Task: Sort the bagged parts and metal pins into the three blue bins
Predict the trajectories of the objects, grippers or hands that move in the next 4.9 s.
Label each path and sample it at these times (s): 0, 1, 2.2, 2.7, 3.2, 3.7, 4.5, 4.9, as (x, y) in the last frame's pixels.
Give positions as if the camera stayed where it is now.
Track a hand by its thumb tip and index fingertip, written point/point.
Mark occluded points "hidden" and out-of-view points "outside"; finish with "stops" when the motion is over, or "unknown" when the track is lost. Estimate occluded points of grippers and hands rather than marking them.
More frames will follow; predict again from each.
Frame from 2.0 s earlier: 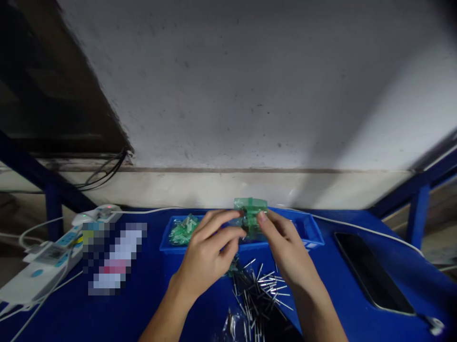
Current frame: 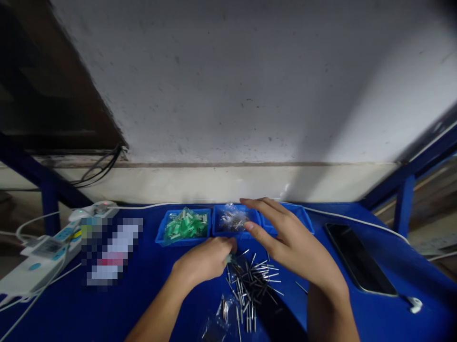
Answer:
bag of pale green plastic parts: (231, 256) (260, 198) (225, 207) (232, 209) (203, 209) (192, 228) (185, 235) (185, 235)
clear bag of metal parts: (226, 309) (226, 309) (226, 309) (226, 309) (226, 309) (226, 309) (227, 308) (221, 270)
left hand: (222, 256)/(237, 256) (178, 230)/(183, 214) (216, 212)/(217, 207) (221, 216)/(230, 217) (196, 207)/(199, 201) (183, 227)/(185, 222) (232, 336)/(233, 301) (218, 270)/(219, 273)
right hand: (248, 223)/(238, 202) (270, 196)/(271, 177) (241, 218)/(227, 221) (240, 200)/(236, 211) (222, 225)/(201, 220) (254, 203)/(243, 195) (238, 266)/(232, 266) (231, 275)/(227, 266)

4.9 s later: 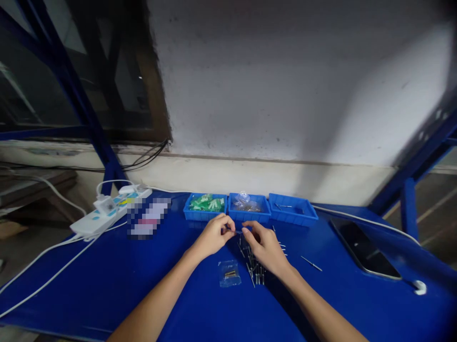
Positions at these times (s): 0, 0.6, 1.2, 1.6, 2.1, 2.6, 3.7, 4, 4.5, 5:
clear bag of metal parts: (234, 232) (242, 224) (250, 224) (244, 201) hidden hidden hidden hidden hidden hidden
clear bag of brass parts: (229, 274) (229, 274) (229, 274) (229, 252) (224, 244) (239, 225) (261, 195) (247, 204) hidden hidden
left hand: (232, 231)/(233, 232) (234, 223)/(239, 225) (242, 238)/(245, 230) (228, 242)/(228, 244) (224, 239)/(227, 234) (235, 231)/(243, 233) (244, 241)/(241, 242) (236, 237)/(237, 236) (238, 232)/(237, 234) (233, 218)/(238, 224)
right hand: (244, 228)/(240, 227) (248, 228)/(246, 229) (254, 217)/(251, 218) (254, 219)/(257, 206) (239, 233)/(236, 230) (243, 222)/(241, 225) (270, 202)/(263, 192) (247, 235)/(241, 228) (244, 231)/(242, 231) (243, 230)/(238, 234)

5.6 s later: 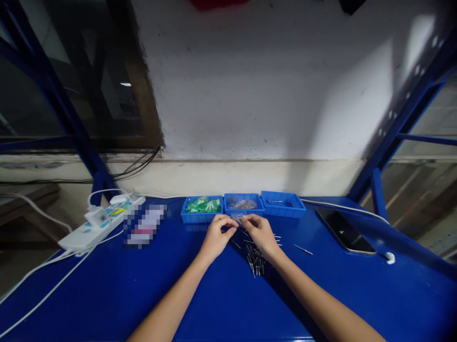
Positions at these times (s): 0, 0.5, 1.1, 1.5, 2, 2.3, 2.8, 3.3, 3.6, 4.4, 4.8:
small clear bag of parts: (239, 220) (243, 204) hidden hidden hidden hidden hidden hidden hidden hidden hidden
pile of metal pins: (257, 256) (257, 256) (261, 250) (253, 253) (246, 247) (247, 250) stops
metal pin: hidden hidden hidden hidden hidden hidden (237, 232) (240, 231) (252, 217) hidden hidden
left hand: (235, 229)/(238, 227) (255, 263)/(246, 229) (263, 252)/(255, 224) (253, 239)/(251, 225) (228, 230)/(233, 227) (233, 234)/(232, 235) (229, 231)/(231, 234) (234, 224)/(234, 236) (228, 233)/(233, 234) (237, 231)/(239, 240) (238, 229)/(238, 233)
right hand: (242, 217)/(241, 223) (266, 227)/(265, 204) (262, 274)/(254, 225) (245, 276)/(238, 228) (246, 247)/(243, 229) (245, 247)/(241, 232) (245, 238)/(240, 228) (244, 234)/(241, 234) (259, 217)/(257, 220) (244, 236)/(242, 236) (247, 232)/(246, 235)

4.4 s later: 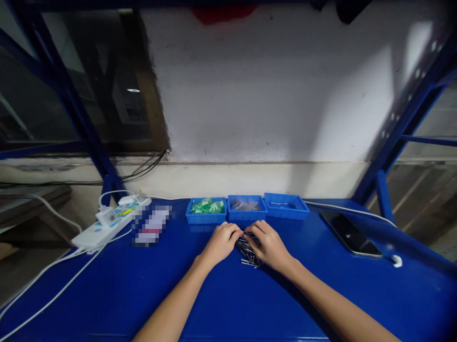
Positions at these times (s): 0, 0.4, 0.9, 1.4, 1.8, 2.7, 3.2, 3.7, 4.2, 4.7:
metal pin: (243, 233) (243, 230) (244, 229) (276, 204) hidden hidden hidden hidden hidden hidden
metal pin: hidden hidden hidden hidden hidden (243, 230) (274, 203) hidden hidden hidden
left hand: (241, 231)/(242, 239) (241, 229)/(241, 232) (237, 224)/(240, 232) (234, 239)/(234, 241) (234, 234)/(238, 235) (238, 228)/(240, 231) (235, 228)/(239, 222) (233, 230)/(238, 231) (238, 233)/(240, 234) (238, 225)/(238, 229)
right hand: (247, 235)/(246, 236) (250, 232)/(249, 234) (252, 231)/(249, 233) (281, 201)/(283, 204) (287, 200)/(285, 202) (246, 233)/(245, 234) (277, 202)/(281, 204) (254, 225)/(253, 224) (251, 235)/(246, 234) (249, 231)/(248, 233)

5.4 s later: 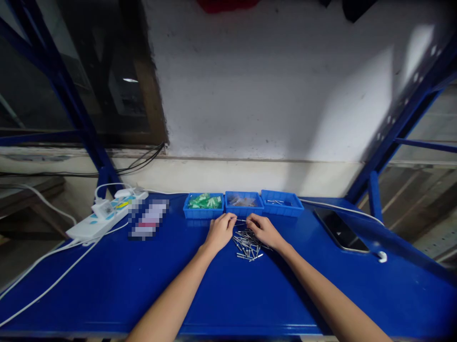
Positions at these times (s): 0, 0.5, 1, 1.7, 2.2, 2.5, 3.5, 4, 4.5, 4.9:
metal pin: (241, 220) (267, 201) hidden hidden hidden hidden hidden hidden hidden hidden
metal pin: hidden hidden hidden hidden (240, 232) (240, 223) (273, 201) hidden hidden hidden
metal pin: hidden hidden hidden hidden hidden hidden (254, 224) (259, 227) (242, 225) (235, 224)
white earbud: hidden hidden hidden hidden hidden hidden hidden hidden (332, 243) (337, 254)
left hand: (234, 218)/(238, 218) (231, 222)/(233, 224) (234, 218)/(236, 216) (238, 218)/(240, 223) (236, 228)/(238, 232) (235, 220)/(235, 225) (243, 224)/(253, 221) (259, 226)/(263, 227) (236, 224)/(237, 224) (229, 226)/(230, 228)
right hand: (248, 220)/(248, 226) (271, 205)/(269, 211) (254, 215)/(254, 213) (246, 221)/(245, 223) (253, 218)/(253, 221) (244, 226)/(243, 226) (284, 195)/(288, 192) unknown

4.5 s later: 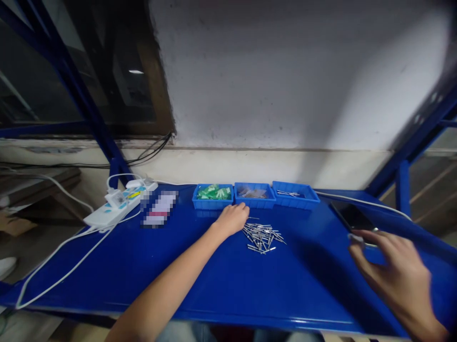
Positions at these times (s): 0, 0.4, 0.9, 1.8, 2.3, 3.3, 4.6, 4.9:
metal pin: (253, 218) (246, 216) (249, 216) (273, 189) hidden hidden hidden hidden
metal pin: hidden hidden hidden hidden hidden hidden (268, 194) (285, 196)
white earbud: (356, 239) (359, 251) (366, 257) stops
left hand: (247, 216)/(248, 216) (240, 218)/(241, 220) (242, 220)/(244, 223) (247, 220)/(250, 218) (245, 223)/(249, 223) (242, 220)/(243, 223) (242, 218)/(244, 215) (239, 224)/(242, 228)
right hand: (364, 255)/(359, 248) (351, 254)/(350, 248) (258, 224)/(256, 224) (281, 192)/(280, 194) (265, 203)/(265, 202) (272, 202)/(272, 197) (275, 198)/(275, 199) (288, 195)/(291, 194)

